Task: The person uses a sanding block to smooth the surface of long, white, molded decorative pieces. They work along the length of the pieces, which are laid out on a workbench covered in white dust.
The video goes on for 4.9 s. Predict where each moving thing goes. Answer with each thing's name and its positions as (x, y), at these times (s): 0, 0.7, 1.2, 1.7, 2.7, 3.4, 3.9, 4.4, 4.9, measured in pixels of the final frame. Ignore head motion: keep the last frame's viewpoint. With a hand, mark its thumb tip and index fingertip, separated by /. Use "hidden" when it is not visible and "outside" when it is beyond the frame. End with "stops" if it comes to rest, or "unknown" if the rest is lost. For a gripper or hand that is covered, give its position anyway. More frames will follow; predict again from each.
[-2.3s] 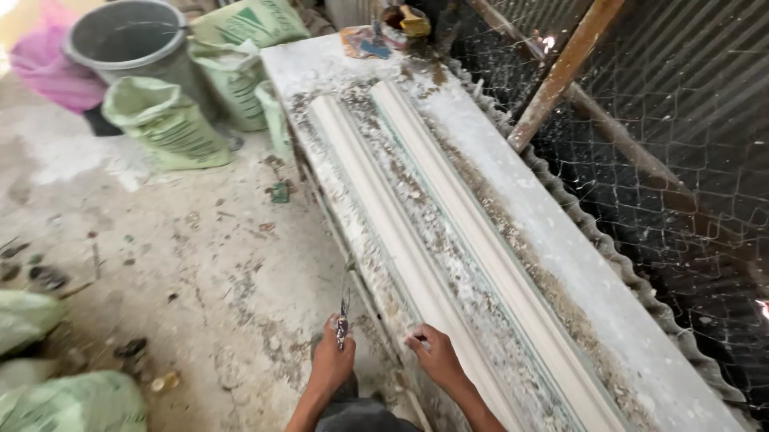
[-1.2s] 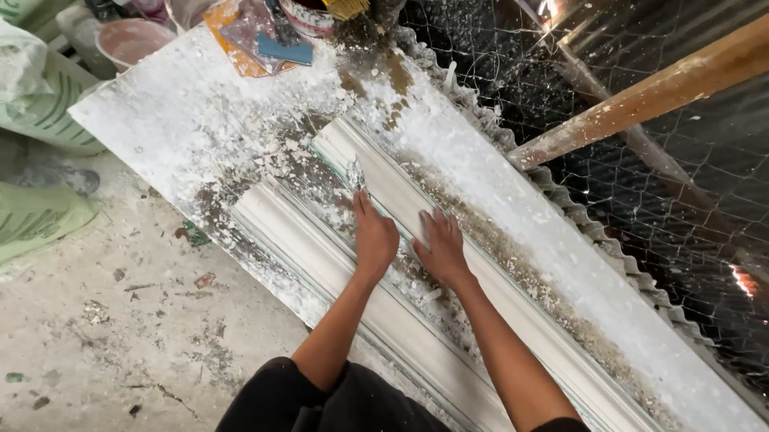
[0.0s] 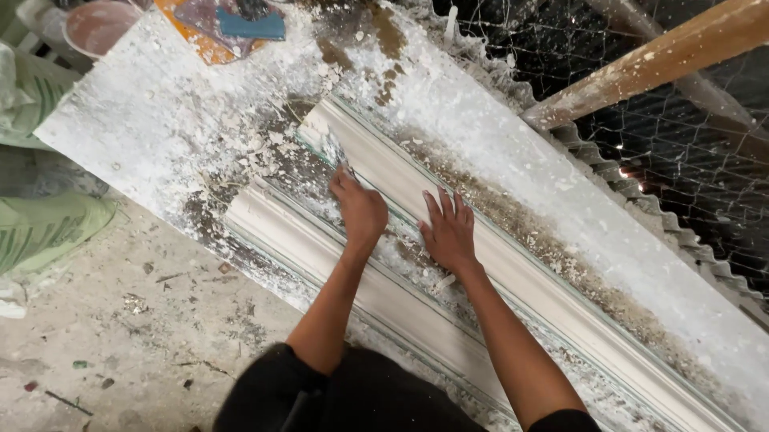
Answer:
plaster-covered metal putty knife: (339, 160) (340, 160) (338, 165) (335, 166) (351, 181) (388, 201) (379, 194) (365, 235) (340, 323)
left hand: (369, 194)/(342, 167) (368, 194)/(339, 165) (360, 192)/(332, 162) (355, 192)/(330, 163) (370, 213)/(349, 185) (417, 228)/(388, 205) (405, 226)/(378, 202) (382, 260)/(357, 236) (331, 337)/(335, 338)

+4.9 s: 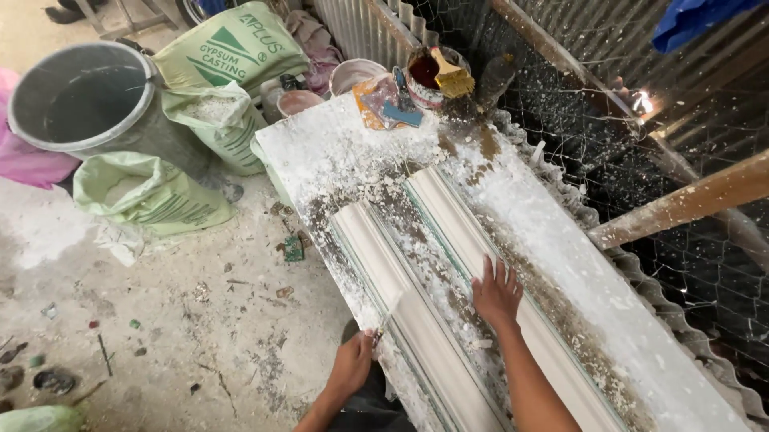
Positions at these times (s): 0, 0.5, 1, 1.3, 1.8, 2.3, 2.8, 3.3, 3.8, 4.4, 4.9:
plaster-covered metal putty knife: (382, 326) (381, 229) (388, 209) (406, 189) (422, 179) (431, 202) (435, 212) (432, 212) (445, 229) (445, 233) (455, 248)
left hand: (371, 332)/(371, 339) (376, 236)/(370, 233) (382, 216)/(381, 207) (393, 195)/(395, 186) (407, 177)/(423, 171) (411, 200)/(420, 203) (410, 206)/(423, 211) (411, 210)/(421, 215) (421, 227)/(430, 231) (423, 233)/(434, 235) (430, 245)/(443, 247)
right hand: (474, 279)/(488, 255) (475, 281)/(492, 261) (470, 266)/(495, 260) (466, 268)/(490, 262) (463, 261)/(488, 257) (463, 261)/(489, 256) (465, 263)/(489, 257) (463, 263)/(487, 257) (462, 265)/(486, 257) (464, 269)/(486, 256) (483, 294)/(516, 289)

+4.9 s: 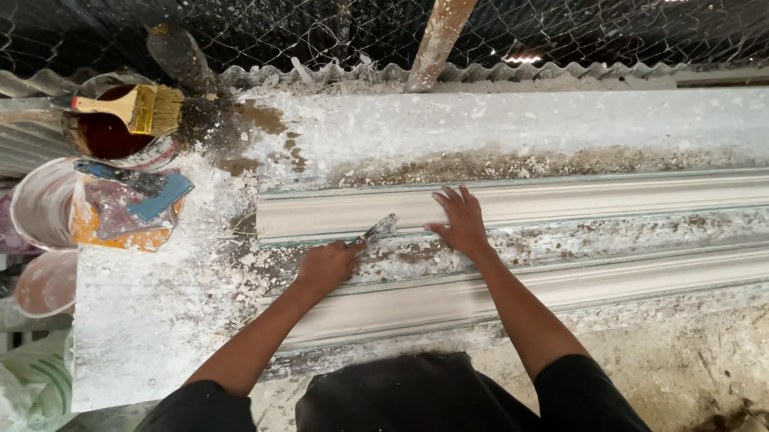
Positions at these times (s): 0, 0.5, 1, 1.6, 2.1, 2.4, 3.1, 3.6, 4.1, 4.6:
plaster-covered metal putty knife: (370, 235) (374, 234) (401, 233) (388, 237) (401, 232) (407, 234) (428, 233) (425, 234) (454, 231) (461, 237)
left hand: (355, 260)/(363, 245) (363, 261)/(372, 242) (390, 255)/(397, 244) (376, 263)/(385, 249) (388, 264)/(396, 252) (394, 261)/(396, 252) (415, 259)/(420, 249) (421, 262)/(425, 250) (443, 258)/(449, 245) (449, 267)/(459, 252)
right hand: (425, 227)/(434, 193) (427, 226)/(437, 192) (427, 227)/(436, 192) (491, 221)/(505, 191) (484, 227)/(499, 196) (485, 226)/(500, 195) (485, 225)/(500, 194) (486, 225)/(501, 194) (486, 225)/(500, 194) (492, 224)/(504, 194)

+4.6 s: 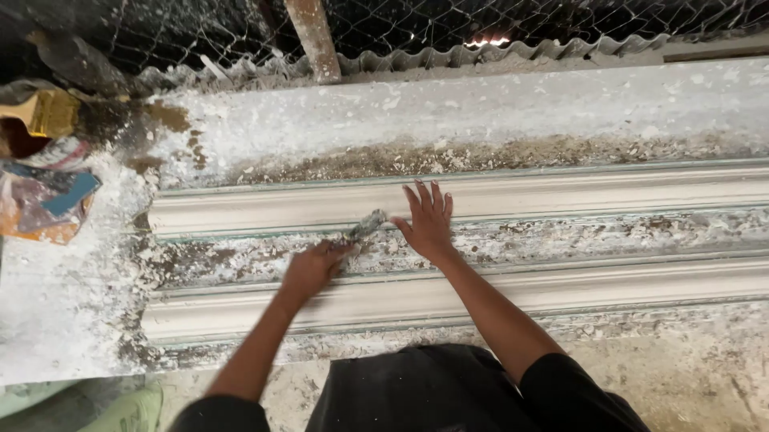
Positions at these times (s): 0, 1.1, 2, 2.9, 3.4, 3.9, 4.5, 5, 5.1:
plaster-covered metal putty knife: (358, 233) (351, 238) (364, 229) (375, 224) (382, 225) (382, 246) (383, 237) (417, 219) (408, 226)
left hand: (342, 264)/(355, 249) (342, 260)/(339, 236) (347, 250)/(354, 236) (355, 250)/(365, 235) (367, 249)/(380, 235) (372, 275)/(380, 258) (370, 263)/(376, 246) (402, 237)/(402, 218) (396, 244)/(395, 224)
right hand: (394, 219)/(408, 188) (436, 240)/(440, 213) (441, 238)/(438, 213) (440, 238)/(439, 214) (440, 238)/(444, 213) (443, 236)/(457, 211) (441, 232)/(465, 211) (544, 230)/(567, 207) (545, 230)/(568, 206)

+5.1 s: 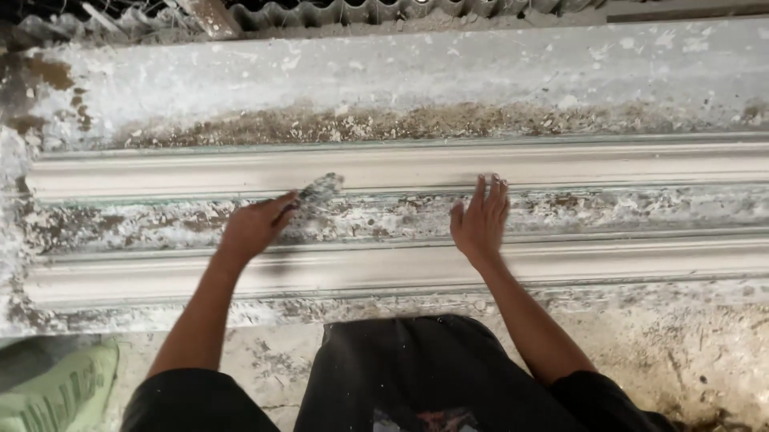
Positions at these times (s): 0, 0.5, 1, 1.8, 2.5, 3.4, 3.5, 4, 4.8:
plaster-covered metal putty knife: (309, 196) (291, 202) (342, 203) (350, 198) (358, 196) (406, 195) (400, 199) (367, 222) (356, 235)
left hand: (294, 214)/(296, 194) (283, 219)/(281, 198) (328, 218)/(327, 198) (337, 215)/(337, 193) (344, 210)/(346, 190) (393, 211)/(391, 191) (386, 218)/(385, 195) (356, 244)/(349, 228) (346, 256)/(336, 240)
right hand: (460, 202)/(485, 176) (458, 205)/(484, 179) (460, 207)/(485, 179) (501, 216)/(520, 191) (502, 213)/(525, 188) (503, 210)/(523, 186) (503, 211)/(523, 186) (504, 211)/(524, 185) (489, 216)/(508, 188)

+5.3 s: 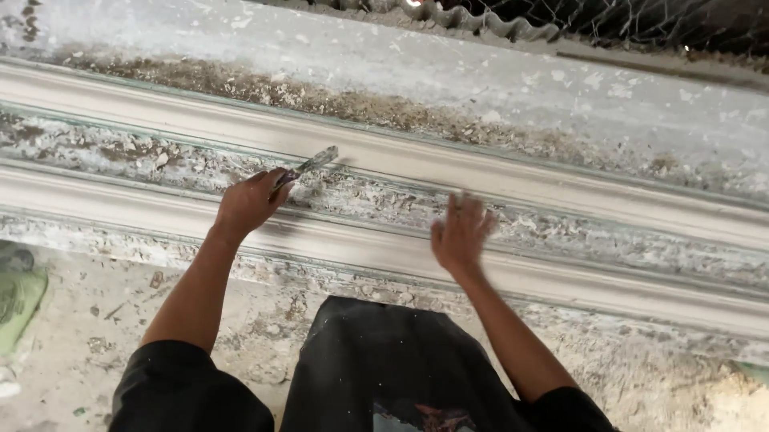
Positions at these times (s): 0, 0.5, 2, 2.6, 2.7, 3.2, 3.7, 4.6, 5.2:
plaster-covered metal putty knife: (303, 169) (306, 164) (363, 174) (387, 179) (388, 179) (401, 179) (422, 189) (436, 195) (414, 221)
left hand: (286, 185)/(281, 170) (291, 175)/(295, 156) (337, 194)/(350, 183) (362, 196)/(374, 185) (364, 197)/(377, 186) (376, 198)/(389, 188) (396, 203)/(409, 194) (417, 207)/(434, 200) (407, 240)/(419, 222)
right hand: (435, 217)/(454, 189) (465, 221)/(490, 200) (466, 221)/(493, 199) (467, 221)/(494, 201) (468, 221)/(494, 201) (468, 222)/(494, 201) (470, 223)/(496, 203) stops

